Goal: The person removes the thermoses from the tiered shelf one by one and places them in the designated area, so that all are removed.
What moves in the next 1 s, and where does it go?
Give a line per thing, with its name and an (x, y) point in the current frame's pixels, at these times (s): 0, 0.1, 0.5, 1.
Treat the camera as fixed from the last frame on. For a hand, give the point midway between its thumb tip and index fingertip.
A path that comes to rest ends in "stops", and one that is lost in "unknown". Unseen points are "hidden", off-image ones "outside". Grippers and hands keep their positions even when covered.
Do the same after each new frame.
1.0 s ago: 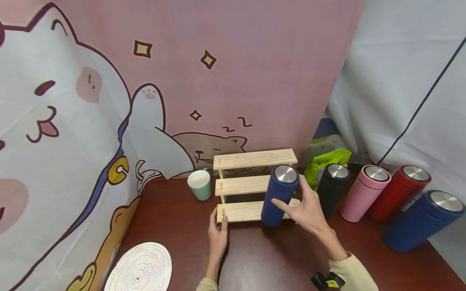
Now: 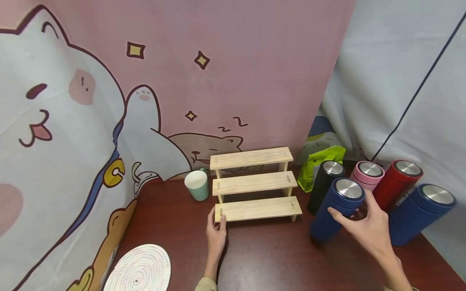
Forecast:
dark blue thermos with steel lid: (336, 210) (342, 210) (361, 214) (378, 216)
right hand: (347, 200) (353, 200) (373, 204) (390, 209)

